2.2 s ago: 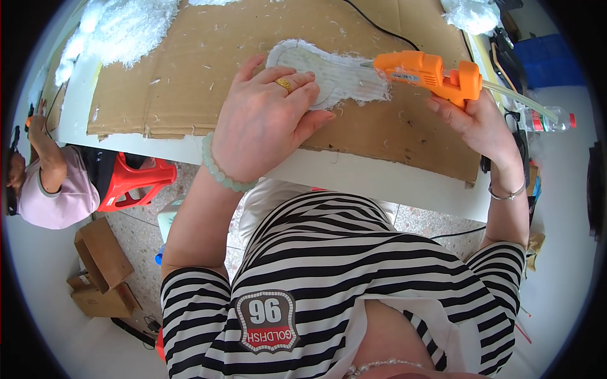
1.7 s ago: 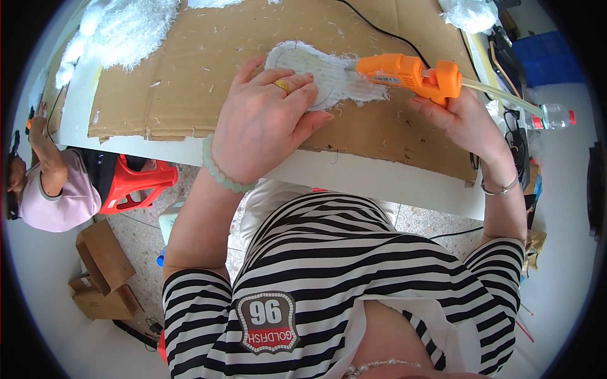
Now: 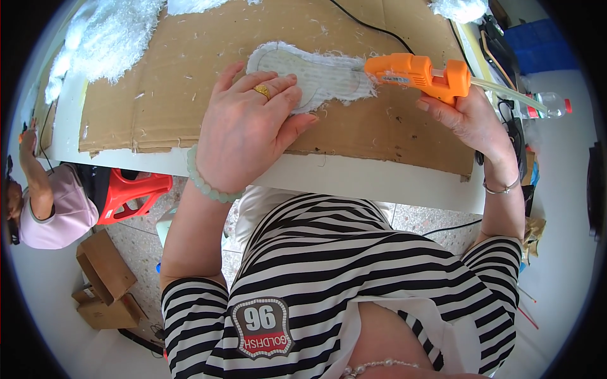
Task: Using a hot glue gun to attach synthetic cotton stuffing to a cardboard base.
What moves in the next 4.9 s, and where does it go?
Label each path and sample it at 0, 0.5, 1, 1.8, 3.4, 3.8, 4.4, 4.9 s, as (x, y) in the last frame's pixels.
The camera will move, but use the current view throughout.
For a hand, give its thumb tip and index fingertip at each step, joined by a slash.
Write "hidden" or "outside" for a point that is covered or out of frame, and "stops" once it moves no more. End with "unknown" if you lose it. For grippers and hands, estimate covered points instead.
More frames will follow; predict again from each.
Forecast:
orange hot glue gun: (423, 75) (418, 72) (407, 66) (422, 56) (402, 49) stops
right hand: (425, 107)/(423, 85) (418, 103)/(419, 85) (411, 99)/(412, 76) (412, 80)/(401, 80) (375, 61)/(361, 59) (375, 61)/(361, 60) (370, 61)/(356, 59) (370, 60)/(356, 57)

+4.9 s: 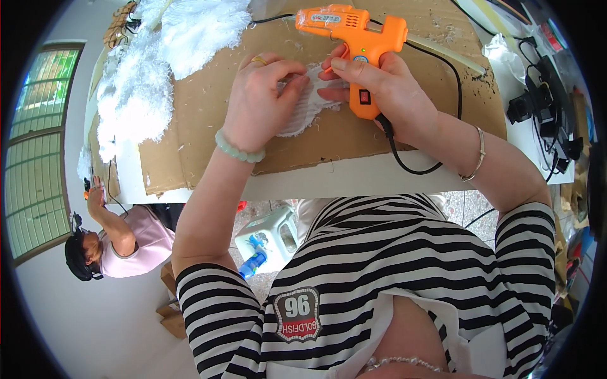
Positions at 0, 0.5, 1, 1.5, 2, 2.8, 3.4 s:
orange hot glue gun: (361, 35) (386, 12) (381, 18) (380, 18) (379, 18) (377, 9) (339, 33)
white furry fabric piece: (304, 99) (315, 93) (318, 89) (320, 92) (314, 95) (295, 99) (289, 105)
left hand: (296, 78)/(299, 70) (308, 107)/(306, 89) (309, 107)/(309, 92) (327, 95)/(331, 74) (290, 83)/(304, 58) (257, 143)/(252, 140) (299, 151)/(288, 132)
right hand: (336, 61)/(330, 61) (359, 32)/(348, 34) (357, 36)/(349, 40) (353, 38)/(344, 41) (352, 38)/(346, 41) (360, 39)/(347, 36) (347, 91)/(330, 72)

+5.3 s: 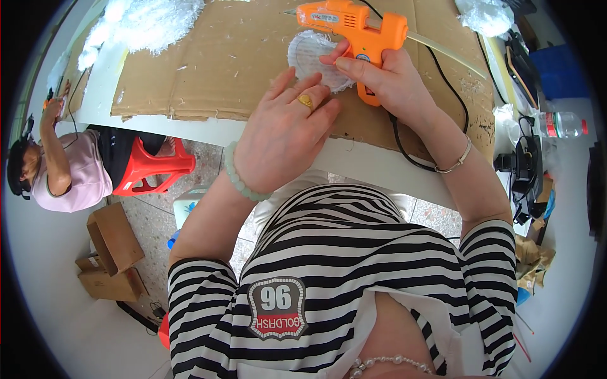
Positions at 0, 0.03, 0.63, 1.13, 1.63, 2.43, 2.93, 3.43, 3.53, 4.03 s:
orange hot glue gun: (362, 31) (363, 32) (384, 45) (380, 42) (376, 43) (371, 43) (366, 41) (374, 43) (373, 47) (372, 49)
left hand: (326, 121)/(331, 104) (328, 121)/(334, 104) (337, 123)/(337, 107) (333, 127)/(339, 105) stops
right hand: (341, 61)/(336, 53) (343, 61)/(337, 53) (375, 75)/(377, 67) (373, 71)/(378, 62) (369, 68)/(378, 62) (368, 69)/(375, 62) (363, 67)/(372, 60) (369, 70)/(378, 63) (368, 76)/(375, 67) (369, 81)/(375, 78)

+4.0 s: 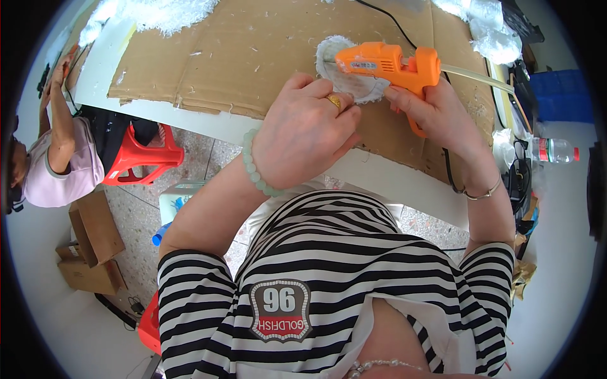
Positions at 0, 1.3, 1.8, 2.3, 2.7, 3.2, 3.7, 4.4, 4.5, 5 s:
orange hot glue gun: (395, 64) (388, 67) (398, 80) (391, 55) (423, 52) (415, 52) (412, 53) stops
left hand: (349, 137)/(349, 118) (344, 135)/(348, 116) (341, 132)/(348, 112) (343, 133)/(345, 117) (342, 128)/(350, 112) (295, 40)/(294, 33) (313, 35)/(308, 35) (318, 33)/(312, 33) (323, 35)/(318, 34) (294, 33)/(292, 29)
right hand: (388, 95)/(392, 92) (383, 93)/(387, 87) (396, 108)/(400, 102) (389, 80)/(392, 81) (413, 52)/(388, 50) (407, 52)/(382, 51) (404, 52)/(378, 49) (395, 55)/(372, 55) stops

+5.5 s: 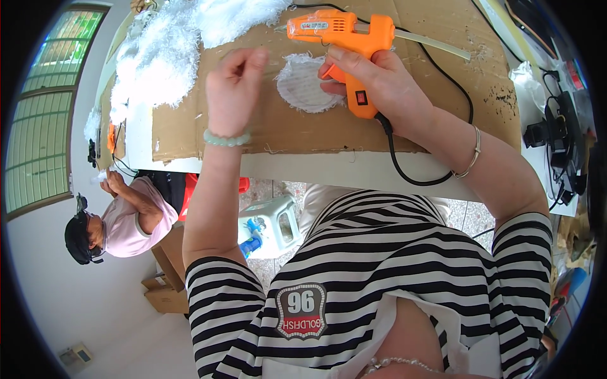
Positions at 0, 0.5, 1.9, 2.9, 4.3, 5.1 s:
orange hot glue gun: (350, 38) (349, 38) (354, 35) (358, 31) (360, 69) (357, 75)
left hand: (269, 62)/(262, 60) (286, 78)/(278, 81) (270, 64)/(281, 52) (289, 76)/(307, 65) (287, 109)/(288, 104) (285, 107)/(288, 102)
right hand: (334, 50)/(324, 58) (332, 50)/(324, 58) (340, 42)/(326, 50) (347, 38)/(333, 52) (357, 87)/(361, 93) (349, 91)/(368, 103)

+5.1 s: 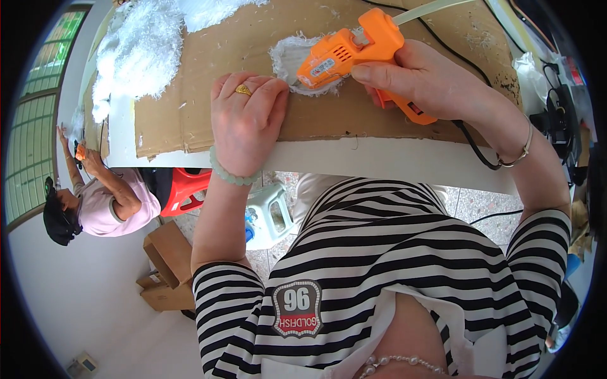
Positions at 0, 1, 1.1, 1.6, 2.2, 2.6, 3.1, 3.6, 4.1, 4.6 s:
orange hot glue gun: (360, 54) (397, 53) (400, 52) (409, 60) (407, 81) (409, 75) (423, 62) outside outside outside
white furry fabric piece: (311, 63) (326, 58) (325, 58) (327, 55) (333, 56) (336, 53) (332, 53) (334, 54) (329, 50) (320, 52)
left hand: (277, 91)/(281, 85) (277, 83)/(279, 80) (277, 83)/(279, 80) (280, 84)/(280, 82) (319, 102)/(311, 76) (320, 104)/(314, 76) (322, 102)/(311, 79) (314, 99)/(312, 77) (309, 67)/(310, 62) (274, 89)/(266, 73)
right hand: (353, 71)/(371, 85) (395, 79)/(409, 88) (398, 78)/(409, 85) (409, 94)/(411, 73) (407, 112)/(411, 91) (407, 106)/(418, 89) (419, 98)/(421, 82) outside outside outside/(340, 1)

